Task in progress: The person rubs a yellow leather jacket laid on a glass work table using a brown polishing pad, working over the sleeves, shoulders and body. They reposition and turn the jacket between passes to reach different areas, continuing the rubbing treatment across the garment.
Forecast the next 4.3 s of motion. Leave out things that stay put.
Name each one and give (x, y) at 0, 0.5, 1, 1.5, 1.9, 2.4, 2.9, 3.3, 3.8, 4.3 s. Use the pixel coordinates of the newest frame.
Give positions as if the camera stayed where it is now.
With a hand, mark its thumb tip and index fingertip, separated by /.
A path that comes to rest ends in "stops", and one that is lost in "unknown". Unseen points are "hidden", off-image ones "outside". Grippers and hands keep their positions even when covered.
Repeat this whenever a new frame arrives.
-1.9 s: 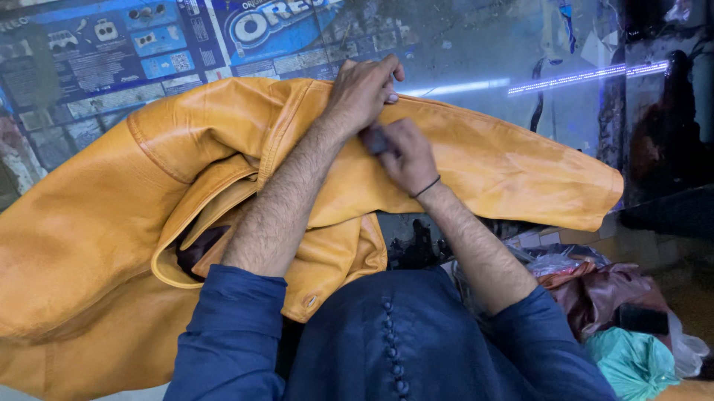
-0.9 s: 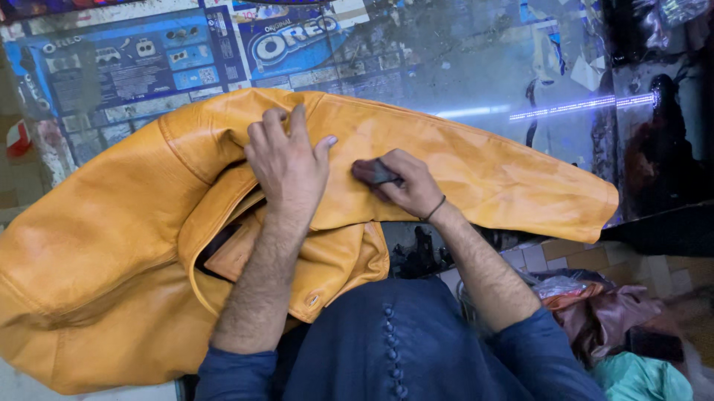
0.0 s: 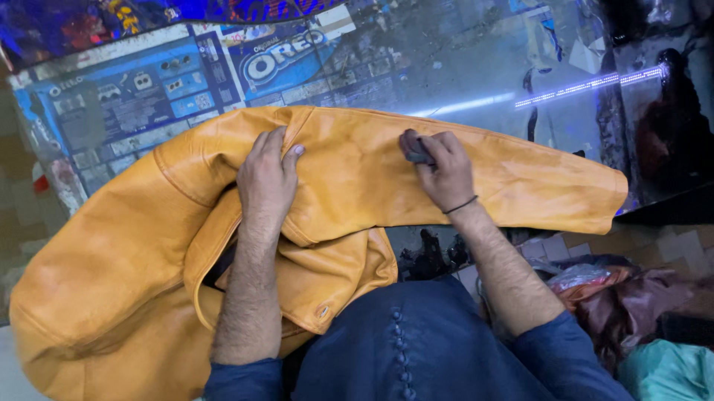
yellow leather jacket: (229, 212) (223, 197) (251, 204) (250, 203) (297, 211) (293, 219) (289, 160) (278, 205) (262, 211) (269, 223)
brown polishing pad: (416, 148) (355, 119) (318, 115) (549, 159) (589, 203) (635, 174) (601, 148) (603, 166) (597, 151) (529, 156)
left hand: (300, 148)/(283, 129) (293, 143)/(273, 119) (339, 182)/(320, 149) (312, 207)/(288, 193) (238, 211)/(228, 216) (113, 252)/(119, 249) (269, 16)/outside (297, 100)/(292, 99) (299, 136)/(274, 154) (369, 116)/(328, 106)
right hand: (419, 169)/(408, 148) (370, 125)/(365, 105) (332, 124)/(319, 100) (544, 165)/(560, 153) (590, 202)/(595, 187) (623, 174)/(615, 154) (602, 148)/(601, 135) (606, 165)/(611, 146) (595, 148)/(595, 134) (540, 147)/(538, 130)

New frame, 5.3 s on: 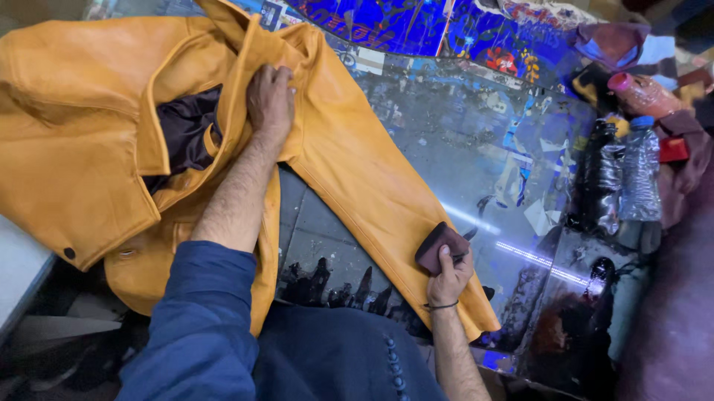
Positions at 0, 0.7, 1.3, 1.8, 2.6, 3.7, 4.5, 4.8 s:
yellow leather jacket: (212, 162) (199, 170) (213, 146) (210, 134) (199, 133) (222, 133) (227, 139) (225, 138)
brown polishing pad: (441, 247) (402, 172) (381, 123) (342, 148) (336, 171) (348, 139) (351, 133) (386, 162)
left hand: (294, 81)/(294, 69) (345, 106)/(356, 83) (324, 89)/(313, 85) (312, 105)/(306, 111) (311, 104)/(306, 113) (304, 135)/(291, 138) (303, 132)/(290, 137) (305, 132)/(292, 131)
right hand: (446, 247)/(453, 236) (413, 165)/(411, 151) (390, 115)/(388, 103) (349, 153)/(351, 135) (344, 176)/(334, 163) (349, 161)/(346, 137) (347, 153)/(348, 132) (376, 177)/(384, 160)

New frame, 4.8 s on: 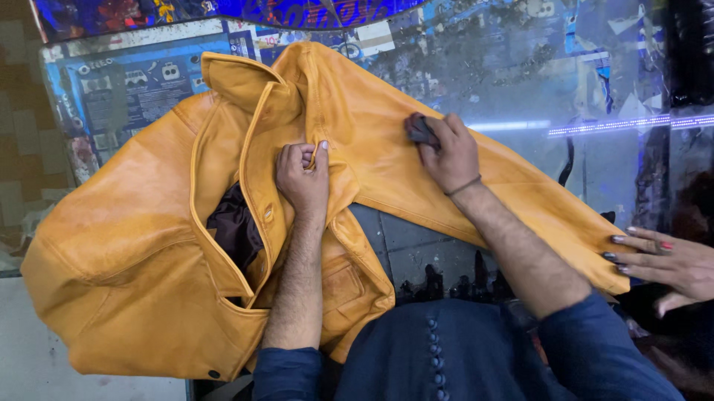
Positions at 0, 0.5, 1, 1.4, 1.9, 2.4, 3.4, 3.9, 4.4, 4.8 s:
yellow leather jacket: (273, 212) (304, 196) (304, 201) (304, 201) (304, 201) (304, 201) (284, 218) (295, 225) (288, 206) (291, 203)
brown polishing pad: (422, 130) (459, 229) (453, 227) (453, 228) (451, 229) (445, 211) (384, 148) (464, 190) (396, 201) (428, 158)
left hand: (324, 143)/(312, 150) (354, 200)/(350, 182) (346, 194)/(341, 178) (346, 194)/(341, 178) (348, 194)/(344, 178) (342, 194)/(344, 176) (331, 197)/(339, 188) (369, 168)/(368, 159) (416, 116)/(412, 106) (422, 119)/(415, 111)
right hand: (419, 150)/(420, 130) (458, 232)/(465, 217) (453, 232)/(456, 215) (452, 233)/(456, 216) (449, 234)/(457, 220) (446, 211)/(455, 199) (380, 171)/(379, 152) (453, 202)/(462, 188) (415, 195)/(404, 178) (428, 185)/(416, 166)

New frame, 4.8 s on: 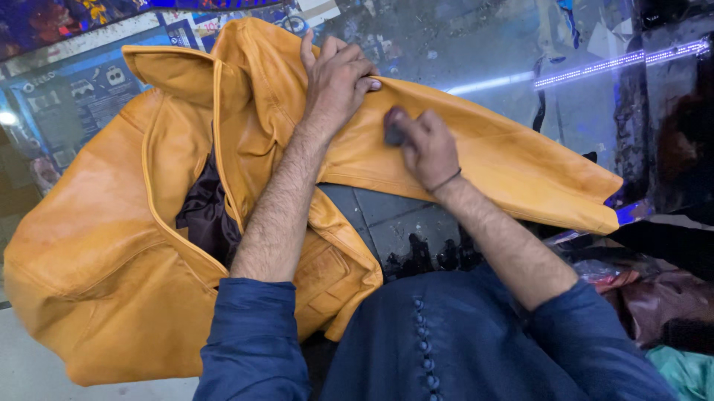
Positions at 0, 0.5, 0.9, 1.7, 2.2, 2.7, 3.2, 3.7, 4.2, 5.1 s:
yellow leather jacket: (251, 189) (258, 184) (258, 178) (261, 182) (259, 179) (243, 176) (254, 176) stops
brown polishing pad: (396, 126) (389, 120) (419, 157) (453, 151) (392, 146) (430, 151) (394, 156) (433, 167) (572, 204) (543, 213)
left hand: (381, 85)/(374, 78) (376, 86)/(370, 79) (374, 89)/(369, 80) (403, 95)/(395, 90) (397, 96)/(390, 89) (339, 125)/(341, 103) (383, 181)/(383, 159) (381, 181)/(381, 164) (412, 184)/(409, 168) (535, 234)/(552, 168)
right hand: (401, 154)/(385, 136) (388, 152)/(374, 134) (434, 168)/(418, 150) (446, 179)/(437, 161) (400, 160)/(388, 140) (439, 166)/(440, 146) (408, 170)/(411, 150) (447, 183)/(454, 163) (565, 209)/(579, 200) (559, 221)/(555, 204)

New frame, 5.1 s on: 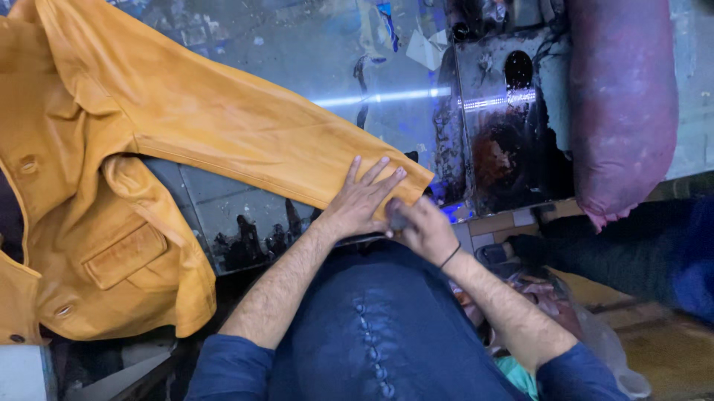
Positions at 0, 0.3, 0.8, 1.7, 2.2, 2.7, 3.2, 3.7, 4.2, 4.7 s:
yellow leather jacket: (112, 150) (112, 150) (112, 150) (112, 150) (112, 150) (144, 186) (136, 179) (121, 162) (123, 143) (99, 150)
brown polishing pad: (398, 215) (400, 215) (396, 176) (375, 198) (373, 195) (371, 198) (311, 181) (314, 167) (363, 180) (289, 131)
left hand: (390, 235)/(402, 171) (387, 241)/(401, 173) (370, 236)/(352, 181) (337, 229)/(334, 207) (339, 227)/(337, 207) (275, 198)/(270, 178) (279, 201)/(277, 184) (277, 197)/(274, 188) (224, 182)/(220, 160) (183, 184)/(172, 168)
right hand: (414, 224)/(406, 207) (416, 225)/(406, 209) (402, 196)/(393, 177) (384, 195)/(364, 191) (398, 197)/(378, 190) (387, 198)/(379, 182) (337, 188)/(325, 171) (316, 177)/(322, 163) (355, 187)/(363, 177) (289, 149)/(284, 123)

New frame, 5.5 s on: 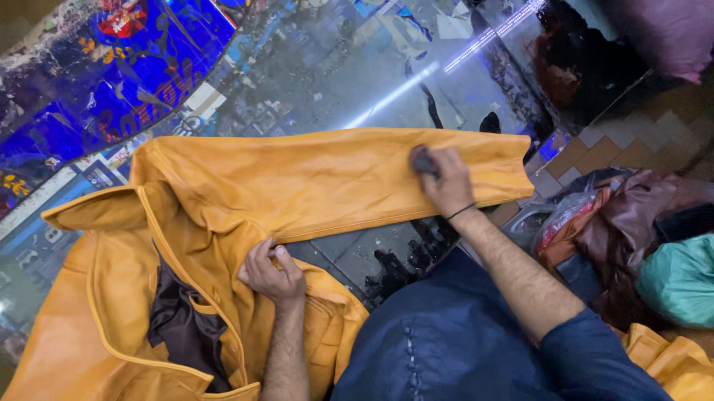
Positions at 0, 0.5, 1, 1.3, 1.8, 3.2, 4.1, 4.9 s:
yellow leather jacket: (229, 256) (229, 254) (231, 253) (231, 253) (226, 271) (232, 280) stops
brown polishing pad: (423, 162) (397, 165) (555, 152) (530, 166) (513, 169) (508, 158) (477, 161) (470, 146)
left hand: (279, 246)/(271, 239) (273, 240)/(266, 235) (307, 230)/(298, 225) (508, 211)/(507, 181) (484, 187)/(486, 169) (480, 161)/(472, 148) (457, 211)/(429, 203) (446, 194)/(449, 192)
right hand: (422, 169)/(423, 153) (410, 167)/(405, 147) (541, 152)/(550, 141) (541, 158)/(528, 150) (519, 159)/(498, 156) (517, 147)/(500, 138) (482, 147)/(473, 159) (472, 139)/(468, 152)

